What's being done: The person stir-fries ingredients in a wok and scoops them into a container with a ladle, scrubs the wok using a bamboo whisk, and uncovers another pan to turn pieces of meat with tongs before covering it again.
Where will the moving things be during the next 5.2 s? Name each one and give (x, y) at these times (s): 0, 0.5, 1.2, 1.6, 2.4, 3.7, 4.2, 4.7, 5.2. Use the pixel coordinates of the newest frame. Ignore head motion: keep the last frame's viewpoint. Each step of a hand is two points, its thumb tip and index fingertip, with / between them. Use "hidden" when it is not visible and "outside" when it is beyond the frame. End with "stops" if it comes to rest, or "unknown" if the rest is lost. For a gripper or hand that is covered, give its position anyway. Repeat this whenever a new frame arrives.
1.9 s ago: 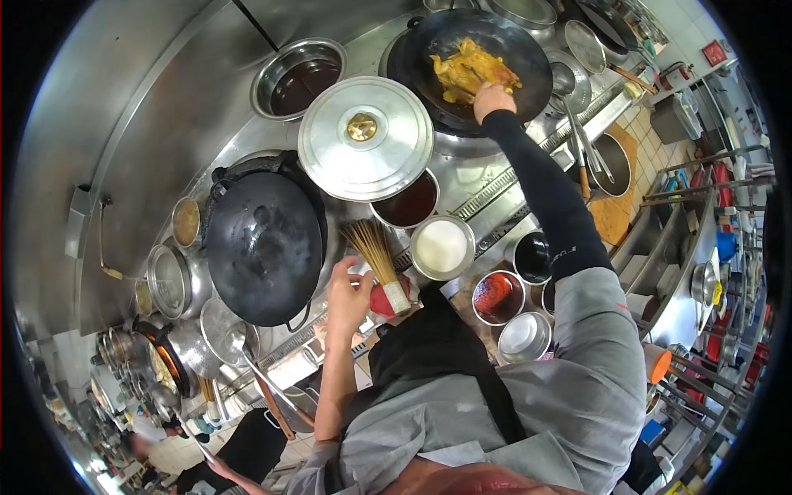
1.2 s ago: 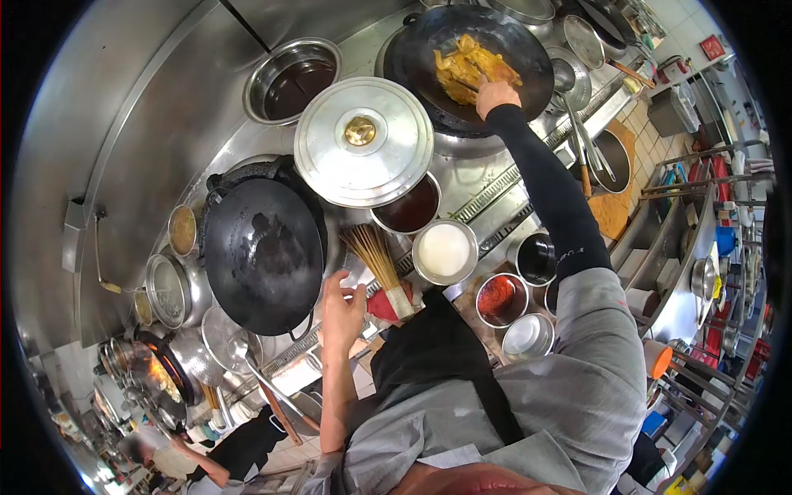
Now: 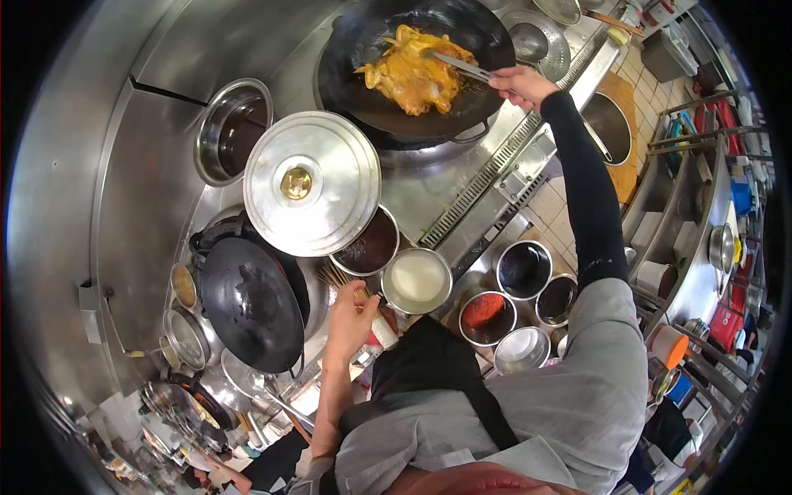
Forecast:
metal tongs: (468, 68) (476, 77) (448, 112) (452, 127) (464, 93) (498, 80) (474, 98) (470, 42) (455, 31)
yellow marinated chicken: (415, 71) (416, 70) (409, 80) (397, 96) (404, 90) (416, 77) (415, 79) (412, 79) (425, 84)
left hand: (376, 299)/(362, 284) (378, 292)/(366, 278) (374, 321)/(363, 304) (369, 323)/(359, 306) (371, 317)/(361, 302) (477, 146)/(478, 136) (466, 148)/(467, 141) (454, 149)/(454, 144) (450, 155)/(450, 151)
right hand: (492, 82)/(487, 79) (492, 91)/(493, 94) (446, 123)/(448, 132) (474, 140)/(496, 149) (508, 106)/(466, 74) (530, 100)/(529, 87) (501, 111)/(498, 95) (490, 63)/(495, 46) (472, 39)/(479, 34)

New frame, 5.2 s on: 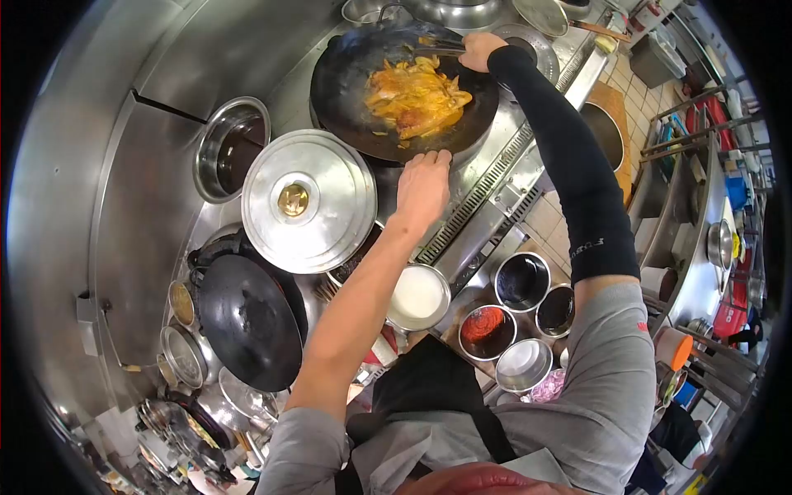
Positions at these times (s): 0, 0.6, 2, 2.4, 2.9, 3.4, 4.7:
metal tongs: (445, 47) (480, 60) (449, 133) (445, 134) (454, 125) (496, 106) (480, 119)
left hand: (443, 168)/(443, 164) (439, 167)/(441, 164) (449, 163)/(448, 157) (458, 191)/(444, 157) (466, 197)/(449, 156) (447, 159)/(449, 153) (454, 162)/(454, 157)
right hand: (462, 54)/(469, 49) (507, 78)/(516, 69) (484, 144)/(483, 132) (482, 149)/(468, 127) (486, 141)/(471, 116) (525, 132)/(521, 114) (508, 134)/(506, 123)

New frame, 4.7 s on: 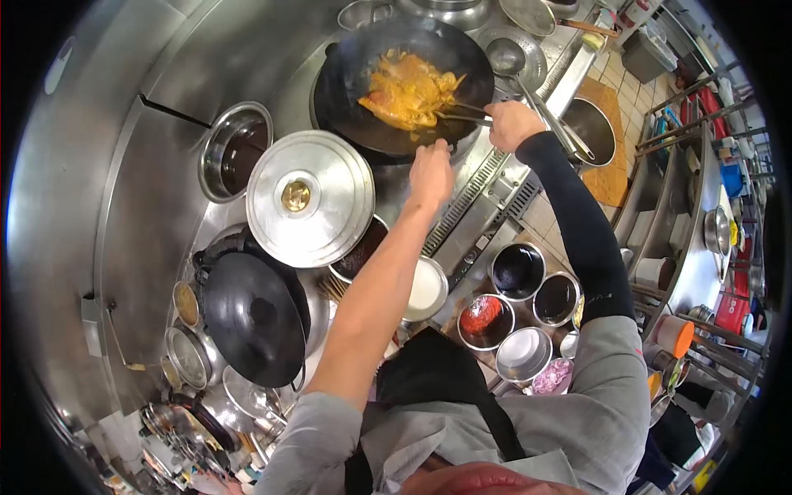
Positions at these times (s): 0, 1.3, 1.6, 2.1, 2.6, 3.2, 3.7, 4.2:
metal tongs: (468, 114) (403, 50) (417, 49) (397, 48) (425, 50) (391, 52) (389, 47) (376, 56)
left hand: (445, 155)/(445, 151) (398, 310)/(396, 306) (391, 308)/(389, 303) (387, 306)/(385, 303) (382, 304)/(381, 301) (383, 310)/(380, 309) (380, 311)/(379, 310) (385, 317)/(383, 315)
right hand: (495, 126)/(493, 117) (420, 59)/(427, 55) (438, 50)/(442, 45) (408, 40)/(416, 39) (447, 40)/(446, 31) (400, 38)/(409, 36) (408, 44)/(410, 38) (393, 51)/(402, 42)

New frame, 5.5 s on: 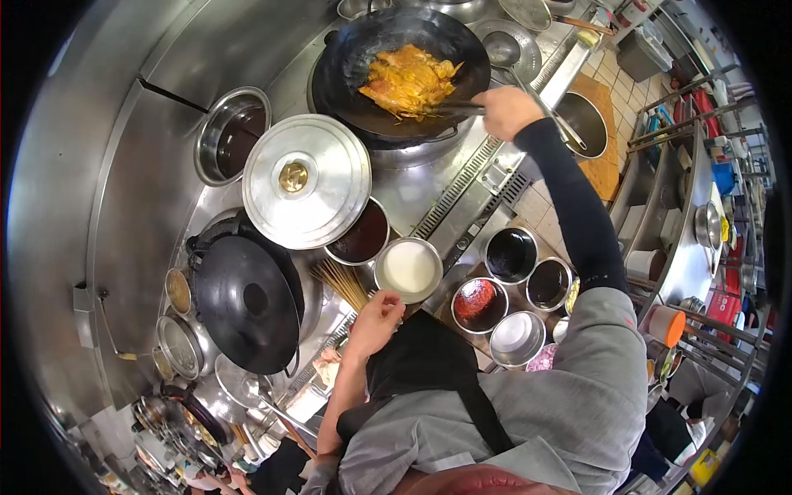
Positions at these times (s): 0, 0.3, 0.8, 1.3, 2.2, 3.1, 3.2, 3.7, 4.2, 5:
metal tongs: (458, 109) (475, 88) (478, 85) (468, 81) (480, 92) (462, 93) (471, 78) (461, 87) (480, 80) (505, 69)
round metal lid with brass knob: (304, 181) (304, 181) (304, 181) (304, 181) (304, 181) (304, 181) (304, 181) (306, 180) (307, 179) (389, 62)
left hand: (403, 306)/(399, 301) (414, 272)/(406, 262) (447, 147)/(452, 133) (445, 140)/(449, 131) (451, 137)/(453, 128) (312, 191)/(305, 185) (290, 191)/(279, 185) (291, 187)/(276, 182) (302, 173)/(284, 170) (396, 44)/(385, 38)
right hand: (490, 113)/(480, 103) (501, 93)/(501, 91) (506, 96)/(500, 88) (496, 93)/(487, 74) (510, 109)/(499, 91) (492, 94)/(491, 91) (496, 81)/(498, 79) (484, 94)/(478, 85) (507, 101)/(499, 81) (519, 114)/(518, 100)

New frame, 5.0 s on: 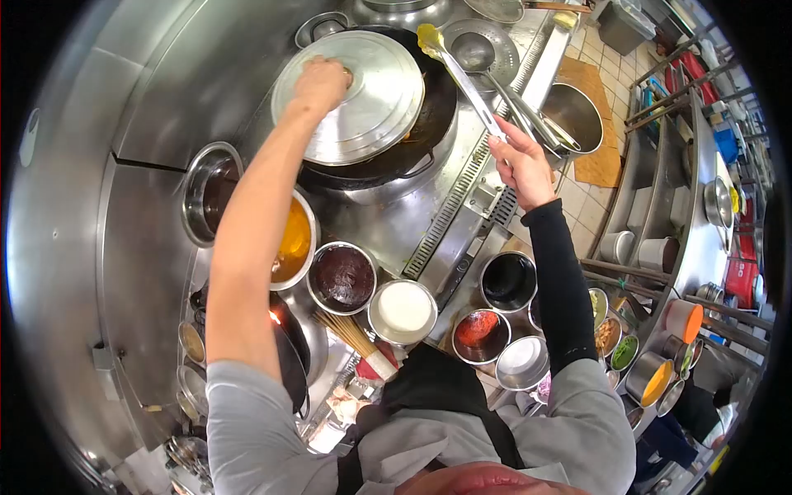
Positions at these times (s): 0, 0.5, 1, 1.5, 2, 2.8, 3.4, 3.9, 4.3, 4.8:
metal tongs: (468, 87) (458, 87) (449, 89) (397, 166) (237, 325) (187, 380) (187, 364) (198, 400) (272, 457) (356, 408)
round metal lid with brass knob: (348, 97) (371, 100) stops
left hand: (346, 79)/(335, 73) (436, 160)/(432, 162) (438, 170)/(438, 156) (421, 325)/(418, 312) (359, 456)/(355, 449) (385, 491)/(388, 488) (442, 478)/(445, 477) (393, 486)/(393, 485) (419, 481)/(421, 478) (393, 485)/(394, 482)
right hand: (491, 140)/(490, 121) (483, 136)/(482, 120) (477, 142)/(475, 124) (449, 213)/(445, 210) (269, 340)/(270, 337) (193, 379)/(192, 372) (191, 367)/(192, 357) (198, 394)/(204, 390) (285, 464)/(280, 450) (367, 415)/(370, 403)

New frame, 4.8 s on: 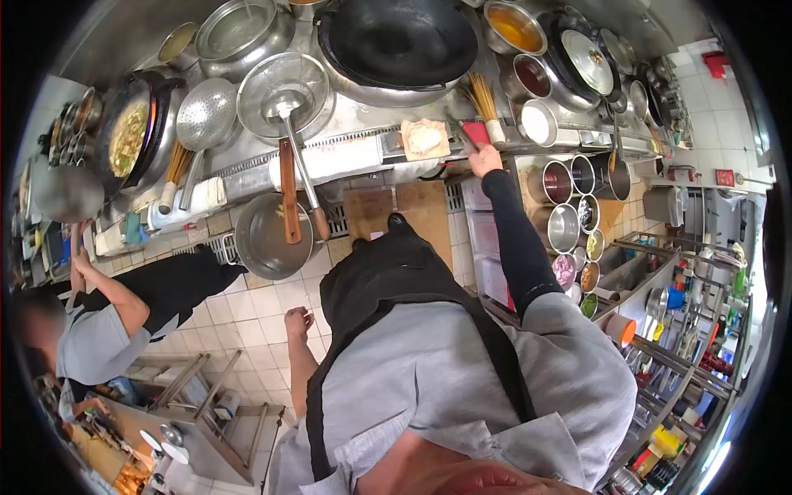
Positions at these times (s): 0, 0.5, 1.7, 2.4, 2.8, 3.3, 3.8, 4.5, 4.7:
metal tongs: (464, 136) (442, 187) hidden hidden hidden hidden hidden hidden hidden
white towel: hidden hidden hidden (414, 175) (412, 189) (416, 180) (424, 189) hidden hidden
left hand: (301, 309)/(303, 307) (315, 321)/(316, 319) (319, 348)/(318, 348) (335, 295)/(333, 296) (402, 198)/(402, 208) (421, 187)/(428, 187) (416, 209)/(406, 206) (367, 259)/(357, 253) (373, 256)/(364, 251)
right hand: (475, 145)/(478, 144) (465, 200)/(466, 203) (311, 236)/(311, 236) (415, 175)/(415, 182) (412, 207)/(409, 205) (418, 191)/(418, 188) (447, 206)/(444, 205) (601, 58)/(603, 63) (595, 50)/(597, 51)

